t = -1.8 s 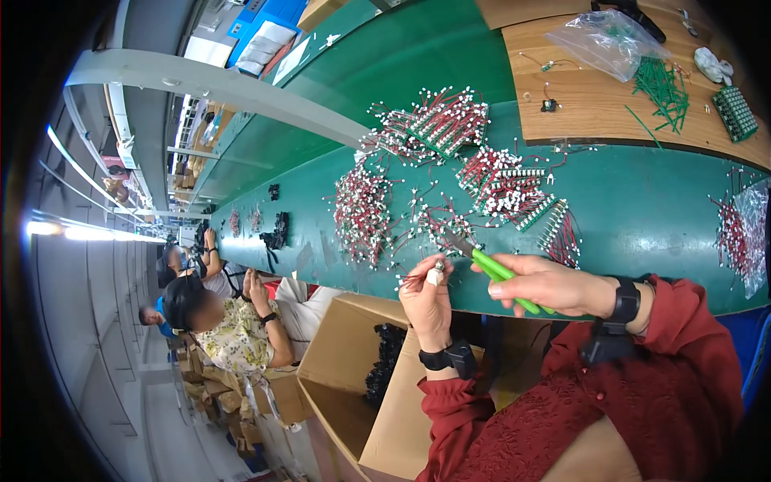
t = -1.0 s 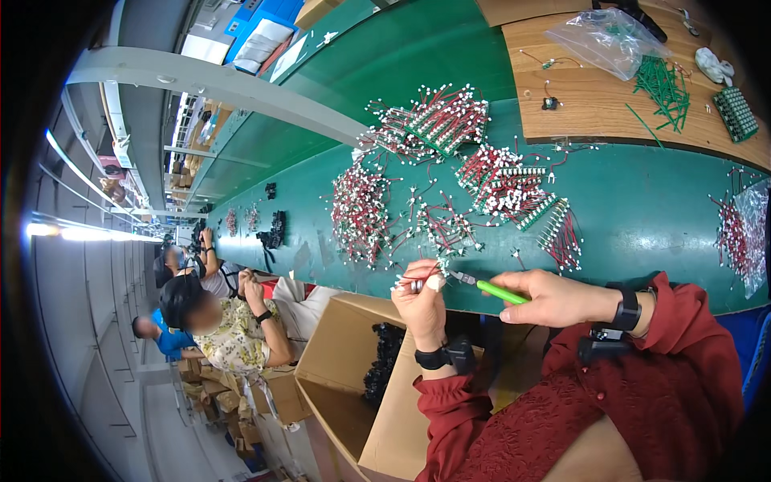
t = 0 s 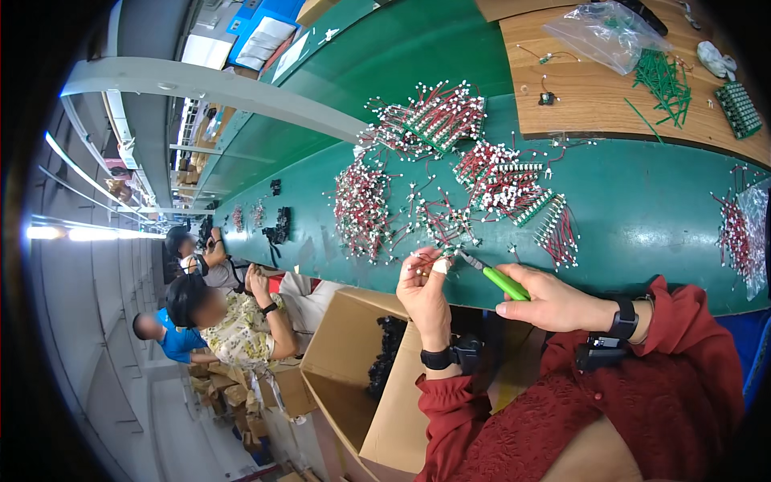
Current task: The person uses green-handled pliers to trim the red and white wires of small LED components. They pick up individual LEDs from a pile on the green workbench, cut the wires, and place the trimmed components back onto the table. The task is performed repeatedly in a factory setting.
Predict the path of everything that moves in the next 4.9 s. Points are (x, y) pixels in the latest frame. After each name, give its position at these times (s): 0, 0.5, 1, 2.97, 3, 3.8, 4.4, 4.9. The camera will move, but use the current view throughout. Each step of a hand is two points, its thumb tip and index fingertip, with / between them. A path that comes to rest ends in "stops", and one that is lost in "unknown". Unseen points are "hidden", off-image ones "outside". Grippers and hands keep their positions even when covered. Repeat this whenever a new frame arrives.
green-handled pliers: (495, 276) (503, 277) (521, 278) (512, 261) (511, 262) (499, 283) (582, 278) (593, 242)
LED board strip with red wires: (434, 261) (445, 262) (455, 263) (448, 254) (448, 252) (443, 251) hidden hidden
left hand: (439, 262)/(430, 254) (456, 264)/(451, 257) (466, 263)/(464, 255) (452, 259)/(447, 248) (454, 257)/(449, 247) (443, 254)/(435, 237) (505, 237)/(502, 221) (521, 220)/(517, 206)
right hand: (500, 307)/(496, 274) (517, 312)/(511, 271) (539, 316)/(530, 268) (516, 289)/(499, 274) (514, 291)/(501, 269) (504, 295)/(490, 298) (602, 291)/(570, 290) (603, 254)/(580, 255)

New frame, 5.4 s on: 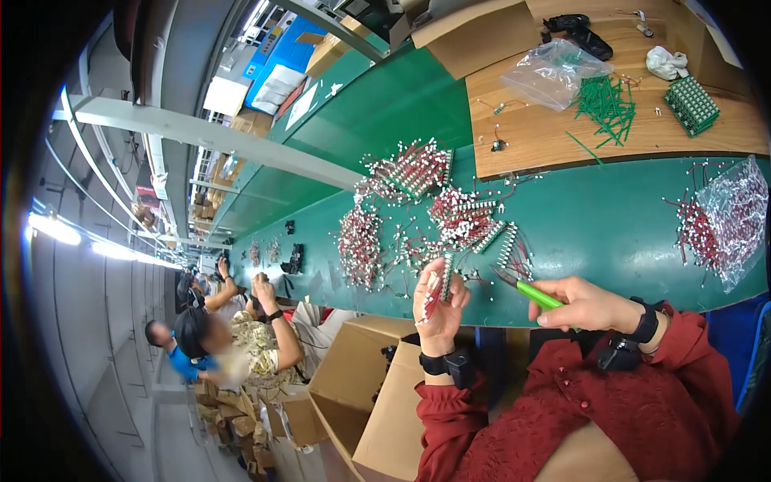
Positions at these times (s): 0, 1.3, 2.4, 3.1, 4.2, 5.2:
green-handled pliers: (528, 289) (497, 300) (481, 313) (475, 296) (476, 297) (470, 290)
LED board strip with red wires: (440, 284) (428, 306) (418, 313) (418, 298) (412, 300) (413, 293)
left hand: (427, 278)/(441, 258) (454, 305)/(446, 288) (439, 308)/(435, 304) (435, 290)/(422, 271) (435, 295)/(427, 288) (431, 288)/(425, 283)
right hand: (542, 317)/(521, 290) (515, 328)/(498, 294) (493, 336)/(476, 314) (482, 325)/(474, 294) (495, 326)/(480, 286) (475, 318)/(468, 278)

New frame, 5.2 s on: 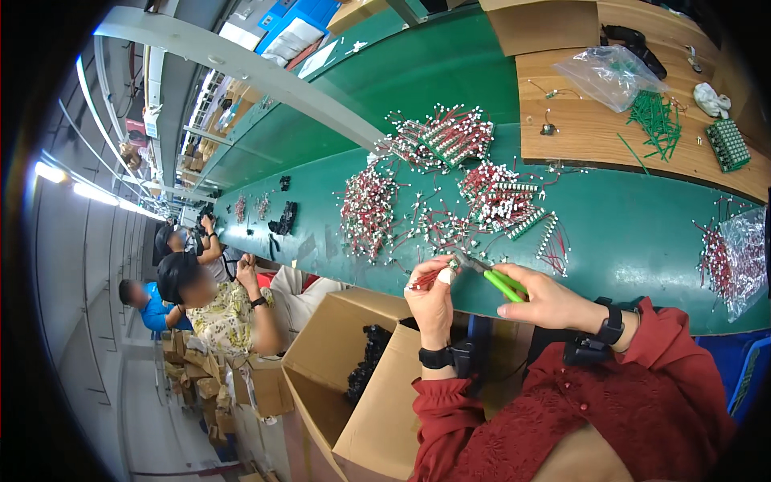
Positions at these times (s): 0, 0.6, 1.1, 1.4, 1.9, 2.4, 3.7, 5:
right hand: (499, 310)/(493, 265) (511, 320)/(499, 275) (499, 299)/(478, 288) (497, 314)/(492, 268) (496, 302)/(480, 282) (502, 313)/(496, 271) (491, 318)/(484, 273) (498, 299)/(483, 276)

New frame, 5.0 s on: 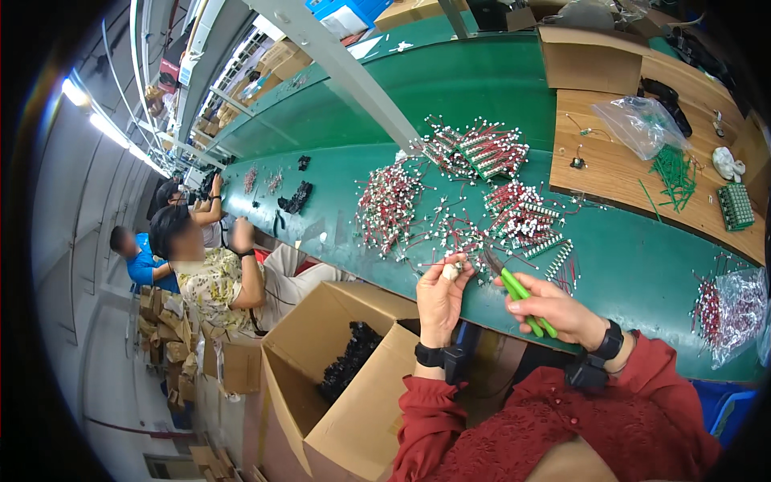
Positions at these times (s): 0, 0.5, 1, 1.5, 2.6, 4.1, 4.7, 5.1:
green-handled pliers: (510, 281) (508, 293) (510, 282) (512, 296) (595, 285) (578, 303) (540, 302) (522, 301)
LED board strip with red wires: (451, 268) (457, 275) (461, 265) (465, 274) hidden hidden hidden hidden
LED board strip with red wires: (561, 263) (561, 263) (561, 263) (561, 263) (561, 263) (513, 279) (472, 288) (452, 291)
left hand: (457, 268)/(456, 260) (471, 276)/(466, 268) (463, 269)/(461, 261) (467, 273)/(468, 265) (487, 265)/(491, 250) (489, 267)/(506, 255) (490, 290)/(491, 272) (477, 290)/(477, 279)
right hand: (511, 311)/(497, 288) (511, 328)/(510, 283) (507, 315)/(502, 281) (513, 326)/(504, 292) (613, 295)/(579, 289) (587, 338)/(572, 296) (551, 335)/(536, 295) (535, 333)/(519, 294)

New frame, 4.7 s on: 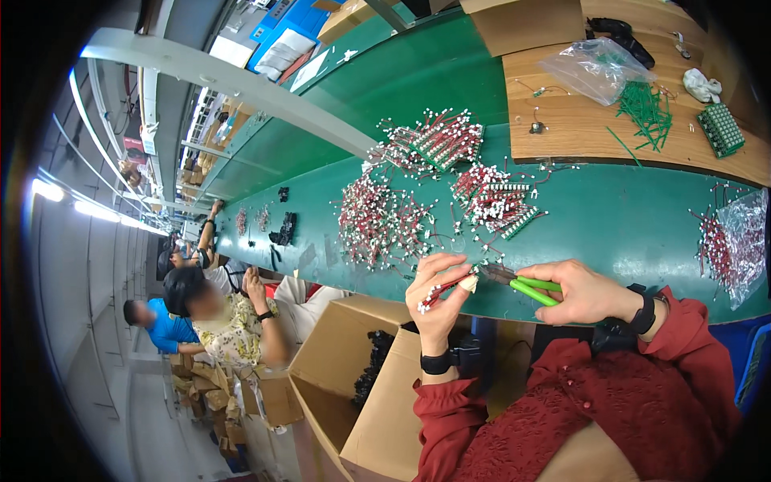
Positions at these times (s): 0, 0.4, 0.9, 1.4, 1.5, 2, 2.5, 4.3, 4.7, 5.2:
green-handled pliers: (523, 284) (505, 287) (505, 304) (496, 274) (493, 276) (497, 276) (500, 281) (492, 281) (497, 285) (495, 268)
LED board strip with red wires: (448, 287) (432, 294) (430, 300) (422, 277) (424, 282) (430, 274) (432, 281) (431, 274) (428, 279) (432, 268)
left hand: (470, 283)/(466, 266) (459, 285)/(456, 275) (454, 291)/(452, 285) (440, 274)/(434, 263) (442, 276)/(437, 266) (451, 270)/(446, 262) (456, 278)/(451, 269) (454, 270)/(446, 262) (453, 276)/(446, 268) (448, 268)/(440, 257)
right hand: (541, 316)/(518, 278) (525, 316)/(503, 280) (528, 328)/(496, 309) (499, 297)/(488, 285) (498, 301)/(487, 287) (500, 311)/(493, 285) (513, 313)/(499, 280) (500, 316)/(492, 276) (509, 320)/(499, 275) (495, 299)/(485, 276)

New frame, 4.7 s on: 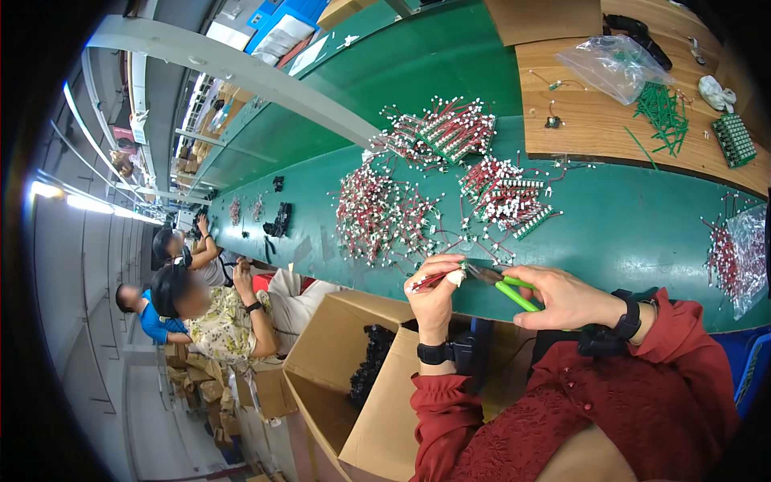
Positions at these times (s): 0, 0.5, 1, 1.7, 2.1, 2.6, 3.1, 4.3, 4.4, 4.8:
green-handled pliers: (507, 286) (507, 269) (504, 295) (505, 282) (497, 271) (498, 282) stops
left hand: (462, 275)/(454, 266) (455, 266)/(447, 255) (453, 280)/(445, 269) (461, 275)/(454, 265) (450, 269)/(444, 261) (455, 272)/(447, 265) (442, 278)/(435, 269) (452, 274)/(445, 268) stops
right hand: (520, 324)/(509, 275) (507, 302)/(495, 277) (518, 318)/(494, 299) (517, 316)/(505, 277) (495, 298)/(486, 274) (510, 317)/(501, 273) (506, 309)/(488, 299) (510, 320)/(500, 278) stops

